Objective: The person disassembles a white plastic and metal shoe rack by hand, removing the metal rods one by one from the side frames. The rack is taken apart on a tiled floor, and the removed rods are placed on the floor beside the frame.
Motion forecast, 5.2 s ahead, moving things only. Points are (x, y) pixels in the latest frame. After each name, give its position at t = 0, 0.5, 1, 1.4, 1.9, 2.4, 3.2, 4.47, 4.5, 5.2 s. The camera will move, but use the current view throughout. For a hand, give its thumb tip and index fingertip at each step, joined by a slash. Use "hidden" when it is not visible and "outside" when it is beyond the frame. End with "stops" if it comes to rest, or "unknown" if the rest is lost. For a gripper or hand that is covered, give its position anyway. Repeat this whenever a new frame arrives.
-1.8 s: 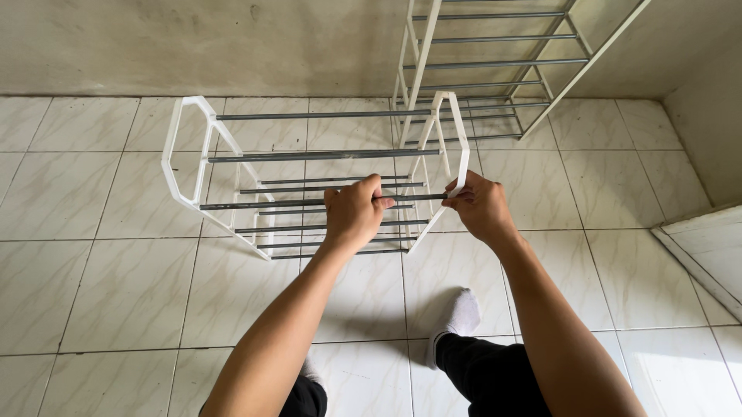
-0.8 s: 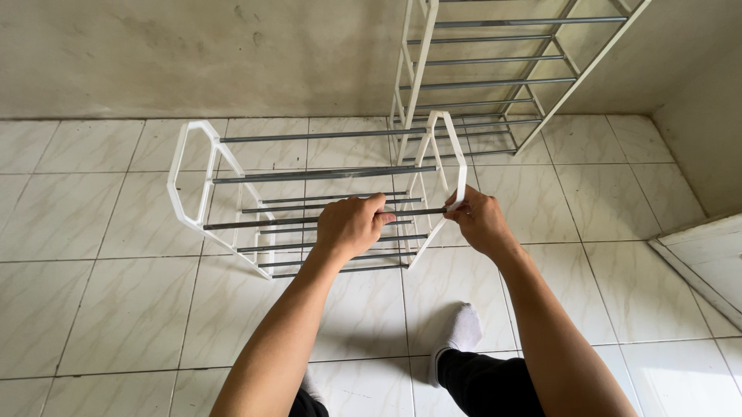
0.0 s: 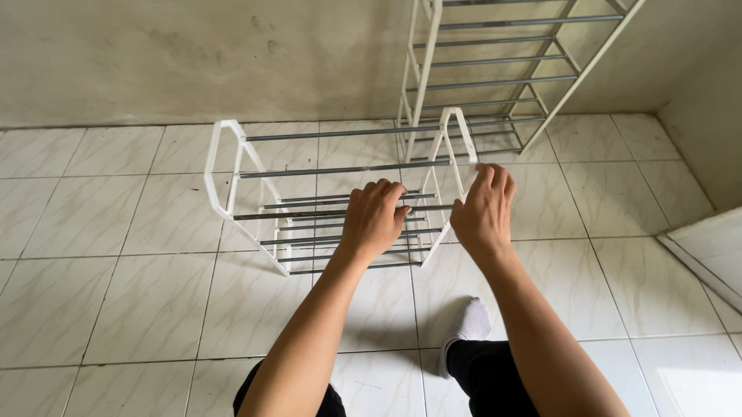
small white shoe rack with metal rods: (345, 202) (365, 198) (382, 199) (397, 202) (403, 207) (401, 211) (389, 183) stops
gray metal rod: (343, 212) (372, 212) (391, 210) (404, 222) (410, 227) (453, 233) (539, 210) (505, 192) (503, 194) (499, 217)
left hand: (408, 208)/(401, 196) (275, 201)/(248, 167) (269, 225)/(246, 192) (287, 237)/(274, 223) (291, 241)/(279, 235) (275, 243)/(264, 231) (390, 247)/(394, 245) (500, 222)/(494, 210) (498, 220)/(493, 210) (491, 255)/(495, 235)
right hand: (460, 202)/(482, 163) (353, 218)/(355, 191) (360, 219)/(358, 212) (314, 242)/(312, 229) (310, 237)/(313, 235) (348, 236)/(352, 229) (413, 244)/(410, 232) (507, 233)/(510, 225) (504, 234)/(507, 227) (499, 249)/(502, 244)

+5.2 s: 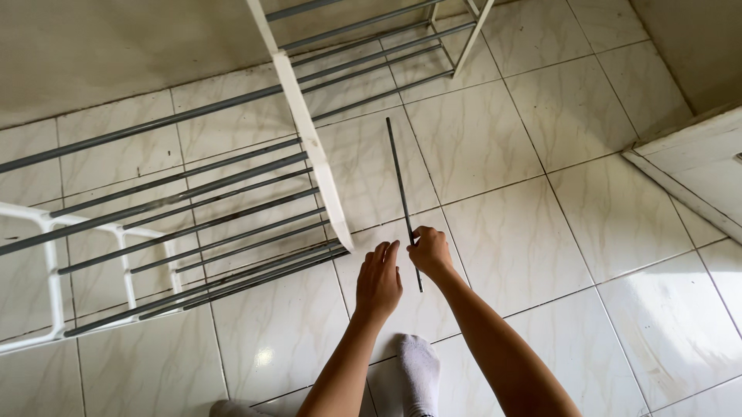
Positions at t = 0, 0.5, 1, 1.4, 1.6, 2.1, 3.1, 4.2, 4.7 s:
small white shoe rack with metal rods: (191, 220) (191, 220) (191, 220) (178, 239) (196, 237) (196, 263) (208, 256) stops
gray metal rod: (148, 205) (148, 205) (148, 205) (148, 205) (154, 225) (143, 264) (156, 262) (161, 275) (155, 274)
left hand: (395, 270)/(396, 242) (388, 270)/(397, 240) (369, 290)/(371, 282) (260, 239)/(236, 202) (245, 232)/(225, 204) (233, 242)/(224, 235) (204, 256)/(186, 268) (203, 257)/(183, 268) (209, 271)/(179, 256)
right hand: (410, 248)/(414, 238) (415, 253)/(420, 239) (387, 195)/(381, 172) (307, 165)/(305, 152) (314, 195)/(310, 170) (340, 196)/(331, 179) (329, 212)/(328, 213) stops

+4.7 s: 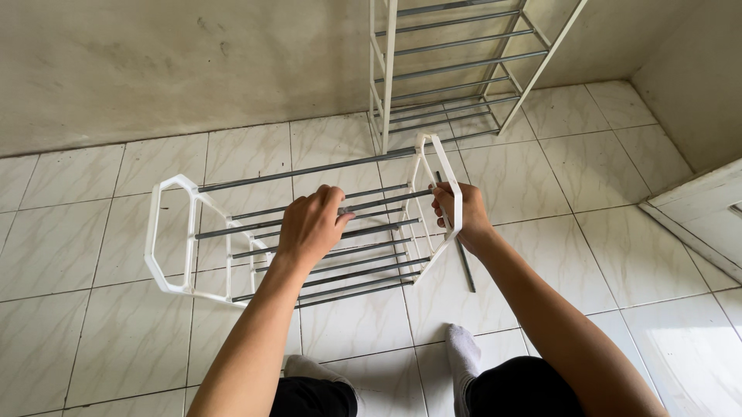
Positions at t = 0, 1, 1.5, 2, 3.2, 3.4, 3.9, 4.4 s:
small white shoe rack with metal rods: (315, 229) (320, 227) (338, 236) stops
gray metal rod: (313, 214) (318, 211) (332, 211) (339, 213) stops
left hand: (354, 214)/(338, 201) (338, 215)/(325, 209) (266, 241)/(246, 215) (242, 255)/(224, 227) (232, 255)/(215, 229) (228, 253)/(215, 229) (229, 255)/(210, 230) (227, 254)/(207, 229)
right hand: (437, 190)/(431, 193) (479, 162)/(473, 149) (313, 231)/(300, 210) (343, 220)/(345, 217) (345, 216)/(352, 215) (347, 206)/(354, 213) (338, 213)/(349, 209) (338, 224)/(346, 211)

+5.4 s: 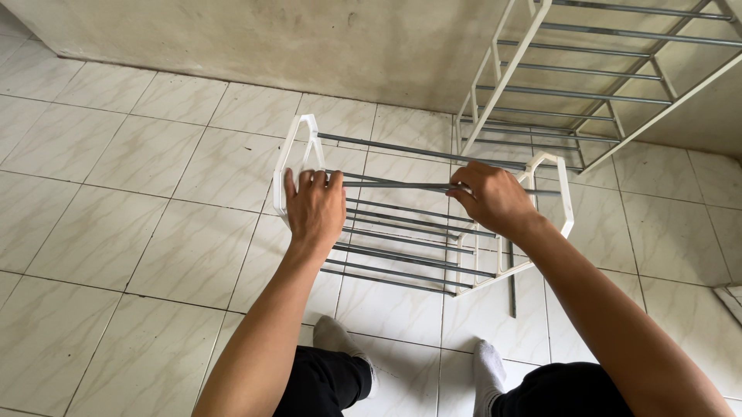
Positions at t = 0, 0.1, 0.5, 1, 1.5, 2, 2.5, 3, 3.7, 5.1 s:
gray metal rod: (441, 186) (433, 183) (424, 146) (540, 102) (597, 150) (515, 231) (516, 239) (507, 243) (513, 261) (513, 261)
left hand: (341, 190)/(337, 181) (353, 191)/(351, 179) (357, 177)/(358, 166) (504, 182)/(513, 147) (515, 238)/(512, 212) (503, 220)/(503, 205) (517, 282)/(524, 267) (509, 268)/(514, 256) (503, 288)/(503, 281) (474, 161)/(460, 154)
right hand: (447, 191)/(454, 186) (443, 185)/(448, 181) (442, 160)/(442, 138) (509, 165)/(504, 166) (579, 202)/(580, 204) (511, 254)/(514, 258) (512, 260)/(516, 262) (510, 262)/(510, 267) (531, 221)/(530, 217) (533, 176)/(538, 174)

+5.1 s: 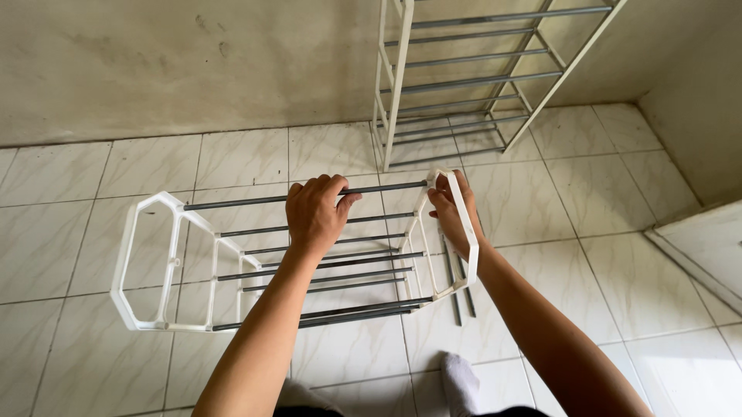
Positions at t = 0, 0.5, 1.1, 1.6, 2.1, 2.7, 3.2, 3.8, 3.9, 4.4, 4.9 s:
small white shoe rack with metal rods: (313, 257) (309, 266) (302, 273) stops
gray metal rod: (306, 196) (306, 207) (301, 214) (303, 219) (300, 218) (302, 220) (302, 219) (305, 212) stops
left hand: (361, 193)/(343, 189) (372, 213)/(363, 201) (373, 208)/(352, 214) (376, 217)/(360, 213) (375, 212)/(356, 217) (375, 216)/(357, 220) (375, 214)/(352, 218) (362, 209)/(356, 218) (368, 212)/(356, 217) (375, 222)/(358, 210) (373, 209)/(354, 214)
right hand: (432, 191)/(437, 188) (426, 208)/(426, 191) (430, 211)/(425, 197) (426, 207)/(424, 196) (429, 207)/(428, 198) (429, 212)/(427, 198) (431, 211)/(428, 197) stops

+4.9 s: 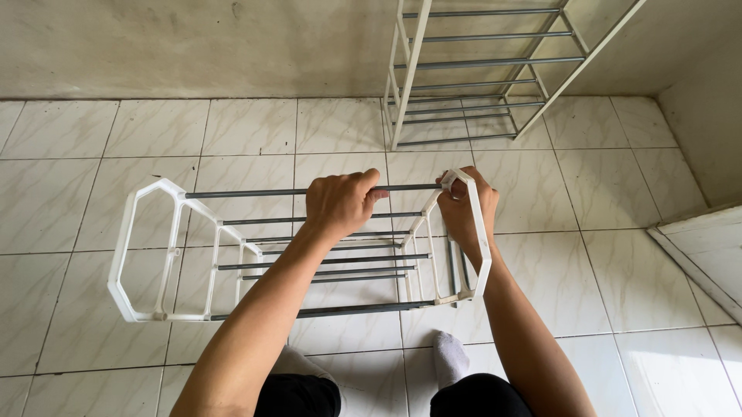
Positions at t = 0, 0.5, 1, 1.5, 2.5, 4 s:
small white shoe rack with metal rods: (313, 251) (315, 254) (313, 262) (306, 265) (319, 285) (312, 295)
gray metal rod: (313, 191) (315, 194) (306, 187) (306, 195) (310, 208) (310, 210)
left hand: (385, 188)/(365, 192) (384, 196)/(371, 193) (372, 179)/(351, 183) (351, 192)/(346, 181) (193, 259)/(174, 234) (197, 274)/(162, 236)
right hand: (446, 191)/(447, 180) (450, 192)/(449, 182) (448, 191)/(449, 179) (464, 174)/(458, 145) (206, 221)/(212, 219) (210, 225)/(217, 214)

